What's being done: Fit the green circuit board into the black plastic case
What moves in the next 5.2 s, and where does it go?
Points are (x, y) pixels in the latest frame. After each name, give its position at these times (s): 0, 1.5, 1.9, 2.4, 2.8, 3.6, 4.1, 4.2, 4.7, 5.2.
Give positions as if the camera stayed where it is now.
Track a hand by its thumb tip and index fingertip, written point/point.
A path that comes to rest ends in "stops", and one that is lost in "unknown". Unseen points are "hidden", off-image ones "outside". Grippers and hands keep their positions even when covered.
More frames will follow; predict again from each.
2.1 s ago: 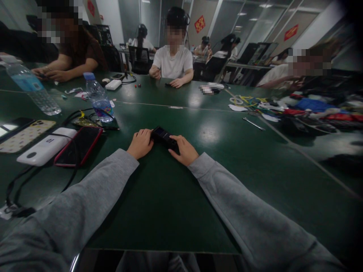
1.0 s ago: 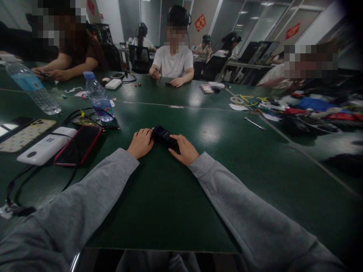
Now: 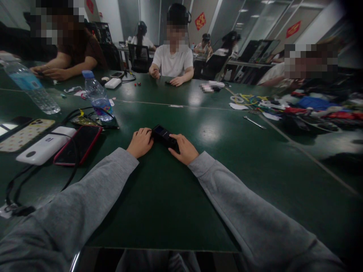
black plastic case: (166, 138) (166, 138) (166, 138) (166, 138) (166, 138) (166, 137) (169, 133) (169, 132) (179, 127) (175, 131)
right hand: (170, 149)/(168, 136) (170, 149)/(168, 135) (169, 149)/(168, 136) (170, 149)/(169, 136) (170, 149)/(169, 136) (171, 148)/(169, 135) (176, 144)/(175, 131) (176, 144)/(176, 131) (182, 136)/(185, 126) (179, 138)/(180, 130)

